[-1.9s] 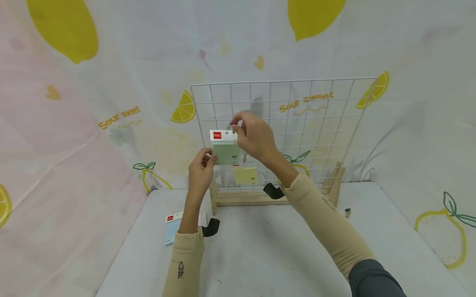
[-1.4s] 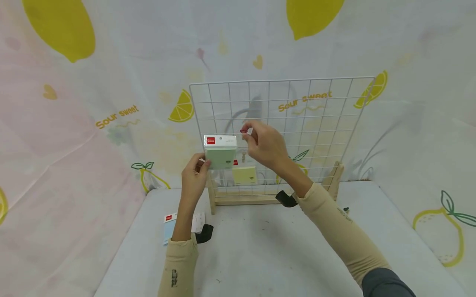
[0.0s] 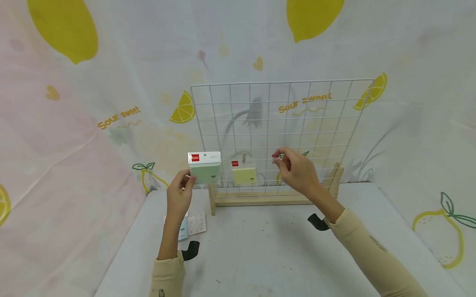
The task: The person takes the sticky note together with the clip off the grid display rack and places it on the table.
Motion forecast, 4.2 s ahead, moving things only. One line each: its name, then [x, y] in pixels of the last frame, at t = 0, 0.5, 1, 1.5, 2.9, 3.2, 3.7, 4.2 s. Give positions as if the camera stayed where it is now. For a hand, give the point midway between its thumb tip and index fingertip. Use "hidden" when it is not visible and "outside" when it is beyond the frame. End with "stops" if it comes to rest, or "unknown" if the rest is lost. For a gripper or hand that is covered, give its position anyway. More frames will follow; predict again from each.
green sticky note pack: [205, 167] [203, 175] [196, 187] [188, 196] [180, 218] [179, 221] [179, 222] [176, 224]
wooden clip with pink decoration: [274, 158] [287, 165] [305, 174] [318, 182] [352, 218] [353, 221] [354, 222] hidden
left hand: [190, 175] [187, 182] [179, 194] [172, 204] [165, 225] [164, 226] [162, 228] [162, 220]
right hand: [270, 159] [283, 166] [303, 175] [316, 184] [350, 218] [352, 220] [353, 222] [341, 212]

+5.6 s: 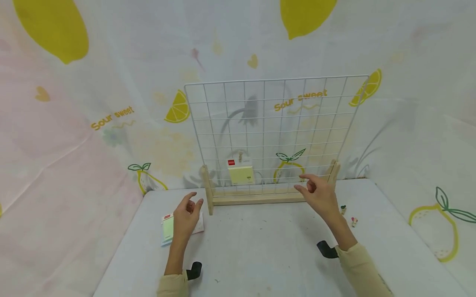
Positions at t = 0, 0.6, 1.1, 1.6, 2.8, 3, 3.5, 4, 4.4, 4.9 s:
yellow sticky note pack: [241, 172] [241, 172] [241, 172] [241, 172] [239, 173] [239, 173] [239, 176] [237, 177] [229, 184] [222, 189]
small wooden clip: [240, 157] [240, 157] [240, 157] [240, 157] [240, 156] [240, 156] [242, 157] [248, 156] [260, 160] [272, 166]
left hand: [195, 198] [205, 192] [214, 185] [220, 180] [229, 178] [230, 178] [230, 179] [225, 182] [216, 187] [208, 193]
right hand: [294, 183] [275, 175] [259, 167] [244, 160] [235, 154] [235, 155] [236, 156] [243, 155] [255, 159] [268, 166]

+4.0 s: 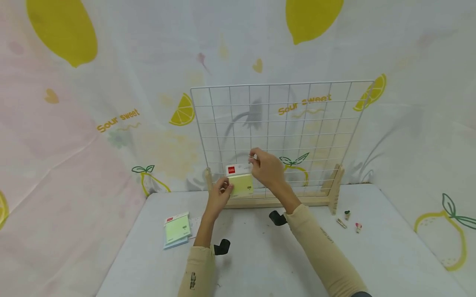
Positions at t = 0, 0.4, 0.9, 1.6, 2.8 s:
yellow sticky note pack: [240, 180] [233, 187] [225, 192] [209, 206] [189, 218]
small wooden clip: [252, 159] [263, 163] [276, 170] [304, 186] [341, 209]
left hand: [229, 185] [220, 190] [211, 195] [195, 207] [175, 219]
right hand: [247, 158] [259, 162] [272, 170] [302, 186] [340, 207]

